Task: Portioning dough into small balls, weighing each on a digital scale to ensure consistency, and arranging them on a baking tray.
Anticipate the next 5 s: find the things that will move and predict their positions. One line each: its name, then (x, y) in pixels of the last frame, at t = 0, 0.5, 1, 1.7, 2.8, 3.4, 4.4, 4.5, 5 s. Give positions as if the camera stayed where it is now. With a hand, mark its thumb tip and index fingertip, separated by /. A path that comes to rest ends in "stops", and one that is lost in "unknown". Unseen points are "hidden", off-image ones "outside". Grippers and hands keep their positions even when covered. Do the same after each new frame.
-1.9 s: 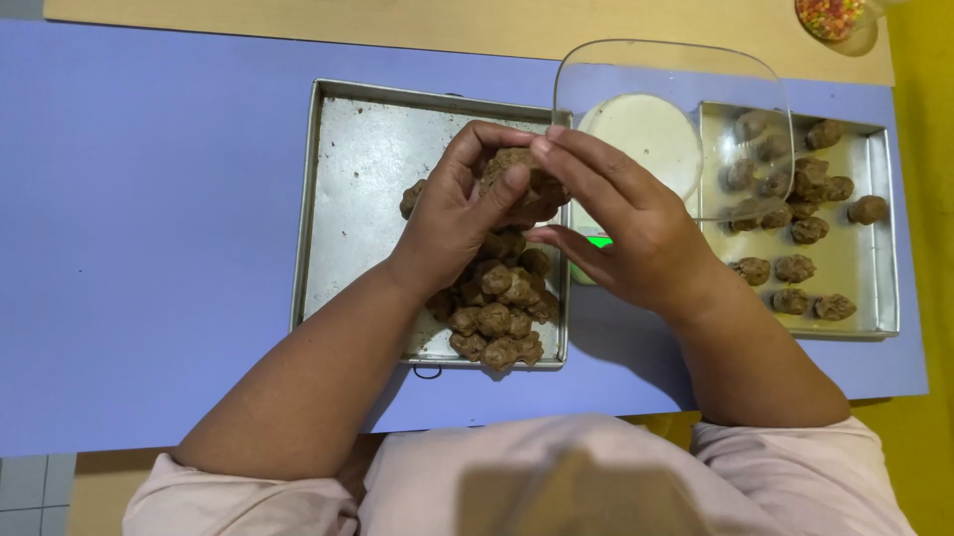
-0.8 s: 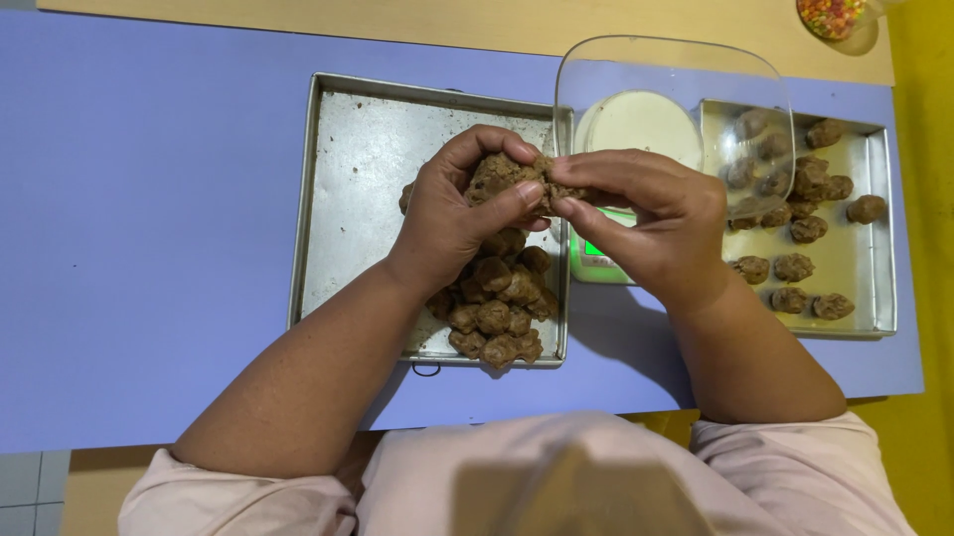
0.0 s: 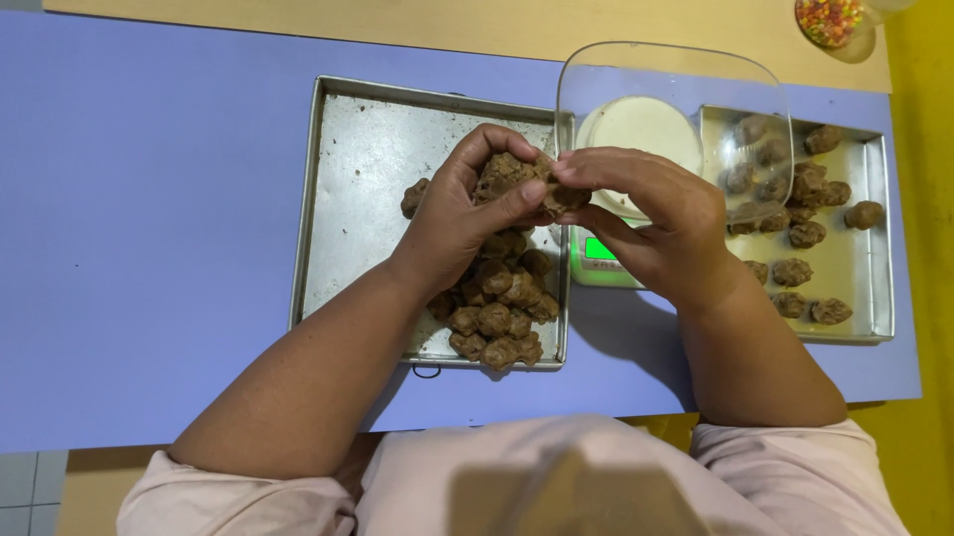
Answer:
small brown dough ball: (568, 194) hidden hidden hidden hidden (664, 166) (743, 79) (768, 73) (768, 80)
left hand: (540, 186)/(528, 166) (542, 197)/(533, 156) (541, 202)/(521, 186) (537, 197)/(514, 187) (541, 200)/(519, 186) (498, 173)/(486, 160) (503, 169)/(484, 158) stops
right hand: (557, 214)/(568, 178) (550, 222)/(556, 196) (544, 226)/(549, 198) (542, 213)/(545, 195) (554, 204)/(557, 192) (665, 146)/(661, 122) (770, 66)/(752, 30) (814, 46)/(767, 27) (881, 38)/(807, 137)

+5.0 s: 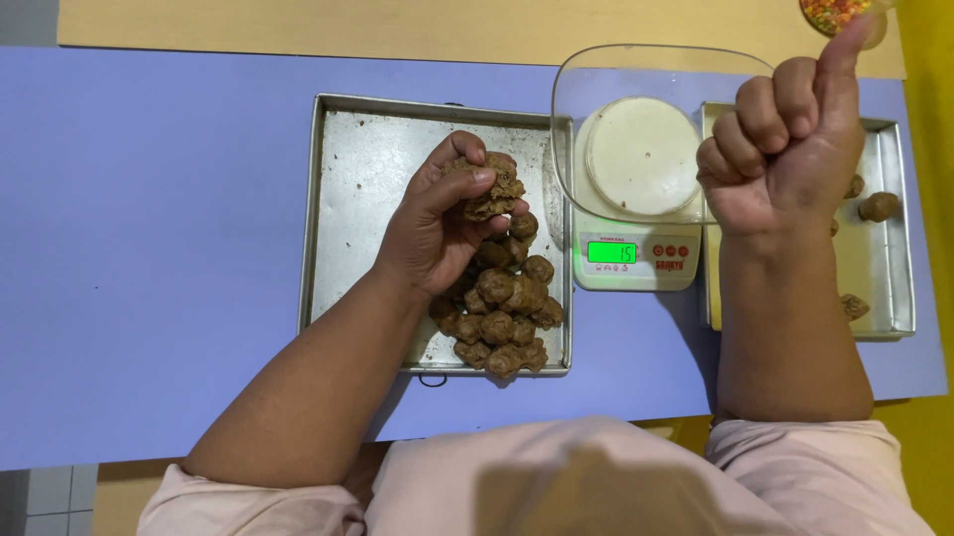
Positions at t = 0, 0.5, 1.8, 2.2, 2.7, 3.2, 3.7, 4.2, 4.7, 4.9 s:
large lump of brown dough: (490, 188) (488, 187) (491, 191) (501, 195) (503, 200) (504, 208) (490, 190) stops
small brown dough ball: (759, 79) (759, 87) (677, 128) (569, 188) (564, 191) (559, 195) (638, 151) stops
left hand: (492, 176)/(474, 165) (490, 177)/(472, 166) (498, 185)/(483, 164) (520, 196)/(523, 172) (538, 207)/(528, 184) (527, 207)/(515, 189) (498, 182)/(488, 162) (491, 175)/(481, 158) stops
right hand: (870, 33)/(801, 134) (818, 42)/(745, 51) (692, 117)/(664, 99) (556, 212)/(556, 173) (547, 215)/(541, 190) (560, 206)/(555, 171) (646, 146)/(638, 123) (654, 148)/(637, 134) (767, 81)/(767, 60) (788, 72)/(788, 69)

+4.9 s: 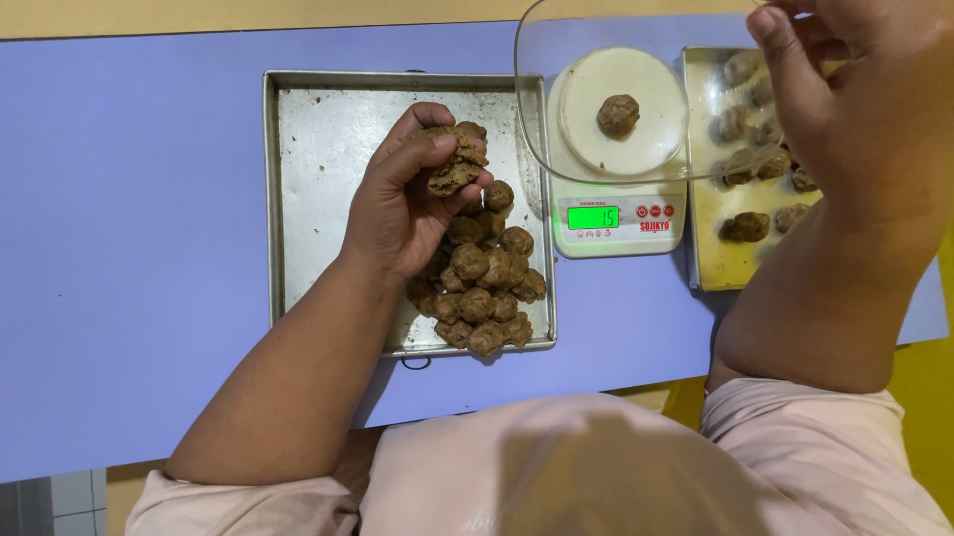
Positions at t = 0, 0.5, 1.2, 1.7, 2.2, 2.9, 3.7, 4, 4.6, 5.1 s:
large lump of brown dough: (455, 159) (454, 159) (455, 160) (420, 141) (424, 133) (481, 169) (483, 169) (488, 164) (490, 176) (481, 177)
small brown dough ball: (617, 115) (617, 115) (617, 115) (612, 91) (487, 219) hidden hidden hidden hidden hidden
left hand: (449, 143)/(441, 128) (449, 143)/(441, 128) (447, 145)/(442, 130) (406, 120)/(407, 97) (406, 114)/(400, 93) (491, 178)/(513, 106) (511, 183)/(512, 136) (513, 187)/(510, 123) (515, 195)/(507, 143) (503, 182)/(502, 150)
right hand: (771, 5)/(771, 2) (738, 27)/(737, 11) (667, 97)/(649, 75) (611, 112)/(608, 80) (509, 240)/(473, 208) (502, 198)/(492, 144) (513, 197)/(512, 166) (518, 194)/(513, 147) (520, 197)/(516, 172) (537, 178)/(527, 148)

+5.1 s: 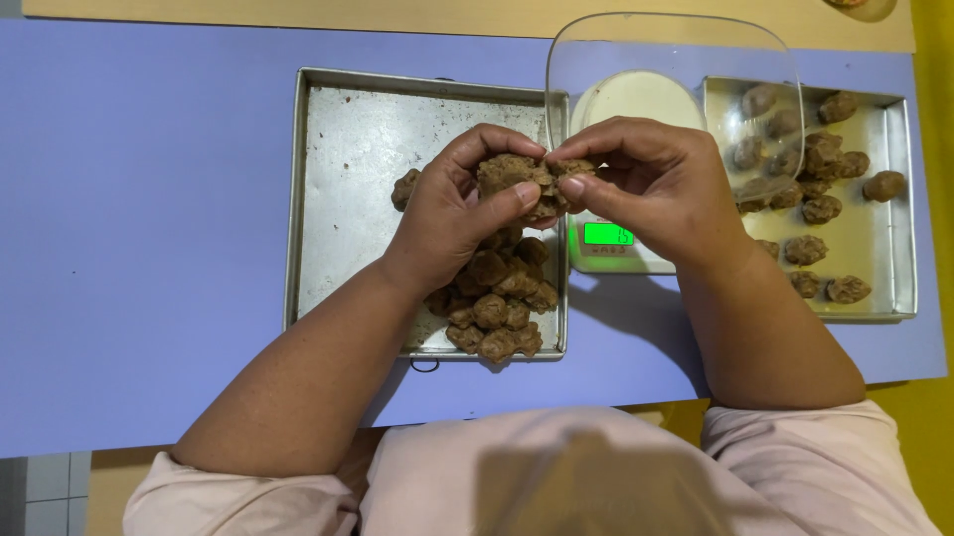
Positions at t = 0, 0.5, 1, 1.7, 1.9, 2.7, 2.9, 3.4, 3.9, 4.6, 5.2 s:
large lump of brown dough: (511, 182) (502, 183) (492, 180) (486, 170) (488, 169) (484, 168) stops
small brown dough ball: (574, 177) (559, 186) (615, 136) (728, 133) (734, 119) (754, 64) (727, 77) (668, 107) (635, 133) stops
left hand: (533, 188)/(535, 157) (538, 190)/(522, 169) (512, 175)/(504, 155) (503, 160)/(493, 144) (504, 160)/(497, 144) (500, 159)/(492, 145) (499, 159)/(489, 144) (496, 159)/(489, 146) (492, 158)/(485, 143) stops
right hand: (566, 187)/(558, 157) (552, 203)/(546, 166) (627, 151)/(597, 116) (748, 68)/(737, 87) (866, 27)/(787, 142) (777, 28)/(768, 30) (870, 12)/(800, 97) (651, 123)/(629, 87) (702, 70)/(699, 53) (691, 85)/(691, 64) (705, 102)/(671, 86)

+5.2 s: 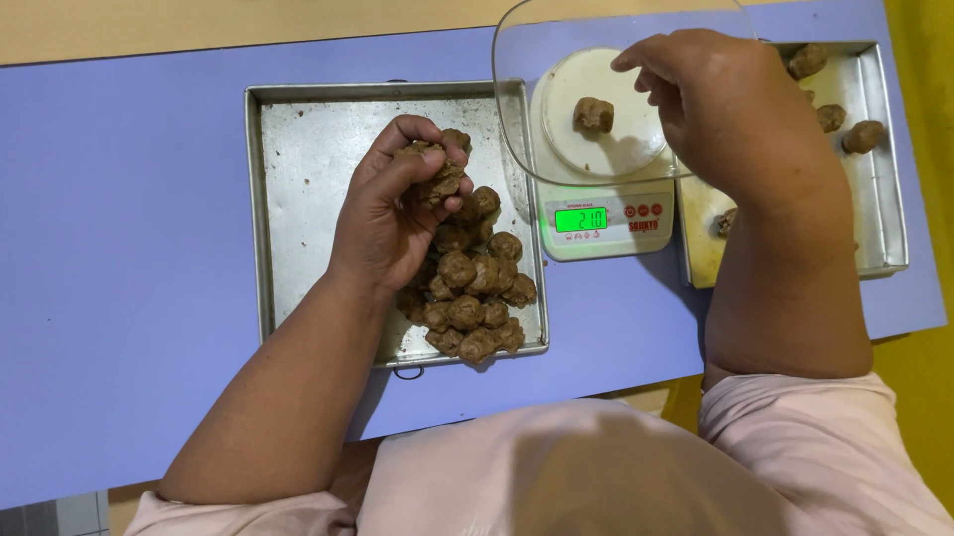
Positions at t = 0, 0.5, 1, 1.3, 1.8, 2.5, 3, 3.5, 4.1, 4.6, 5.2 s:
large lump of brown dough: (432, 173) (429, 174) (432, 174) (434, 174) (475, 187) (459, 178) (433, 162) (430, 164) (430, 162) (420, 159) (393, 149)
small brown dough ball: (593, 115) (591, 115) (593, 112) (592, 115) (588, 116) (588, 116) (588, 116) (588, 116) (587, 90) (647, 56) (500, 219)
left hand: (440, 159)/(431, 147) (440, 161)/(431, 145) (441, 161)/(432, 146) (441, 162)/(432, 146) (472, 170)/(484, 157) (443, 153)/(458, 142) (413, 138)/(422, 130) (414, 139)/(420, 132) (412, 136)/(418, 130) (402, 132)/(409, 127) (373, 127)/(373, 112)
right hand: (658, 77)/(622, 64) (616, 135)/(623, 123) (616, 119)/(617, 118) (624, 119)/(601, 118) (518, 184)/(523, 177) (493, 208)/(457, 171) (703, 32)/(672, 27) (661, 104)/(610, 86) (577, 122)/(565, 55) (656, 54)/(641, 10) (500, 258)/(475, 183)

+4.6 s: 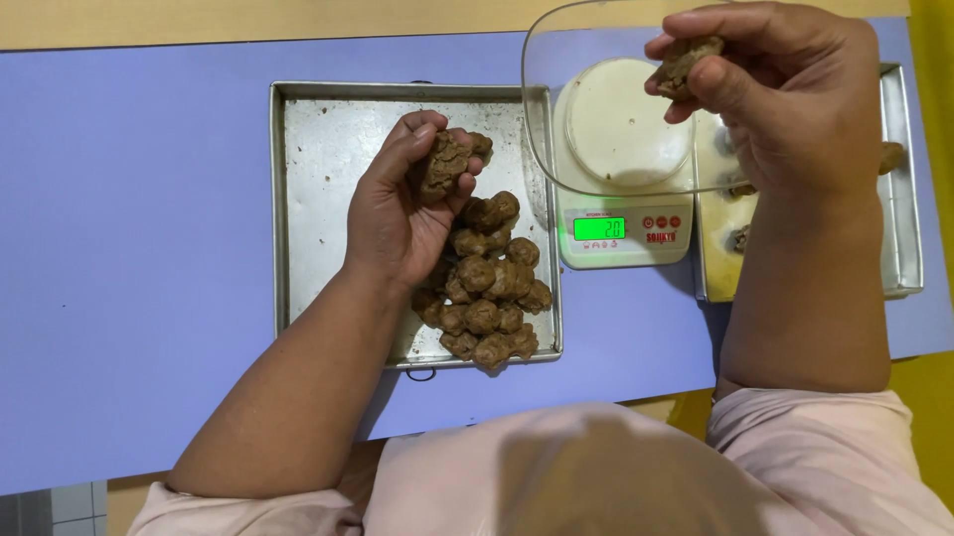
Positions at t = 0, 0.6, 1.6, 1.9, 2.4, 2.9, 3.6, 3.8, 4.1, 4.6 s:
large lump of brown dough: (446, 161) (418, 149) (495, 189) (499, 177) (495, 176) (495, 173) (488, 190) (484, 182) (485, 181) (468, 166)
small brown dough ball: (686, 69) (527, 224) hidden hidden hidden hidden hidden hidden hidden hidden
small rough piece of brown dough: hidden hidden hidden hidden hidden hidden (553, 184) (552, 171) (556, 156) (570, 134)
left hand: (430, 132)/(436, 128) (400, 126)/(399, 111) (494, 212)/(507, 114) (512, 192)/(504, 131) (509, 189)/(511, 148) (503, 178)/(505, 142) (511, 195)/(505, 166) (502, 185)/(495, 158) (498, 182)/(495, 152) (476, 157)/(475, 136)
right hand: (694, 67)/(679, 22) (524, 263)/(502, 187) (509, 229)/(502, 161) (506, 229)/(505, 155) (516, 202)/(516, 177) (518, 205)/(512, 171) (536, 211)/(531, 169) (548, 192)/(542, 144) (565, 166)/(551, 126) (590, 144)/(563, 101)

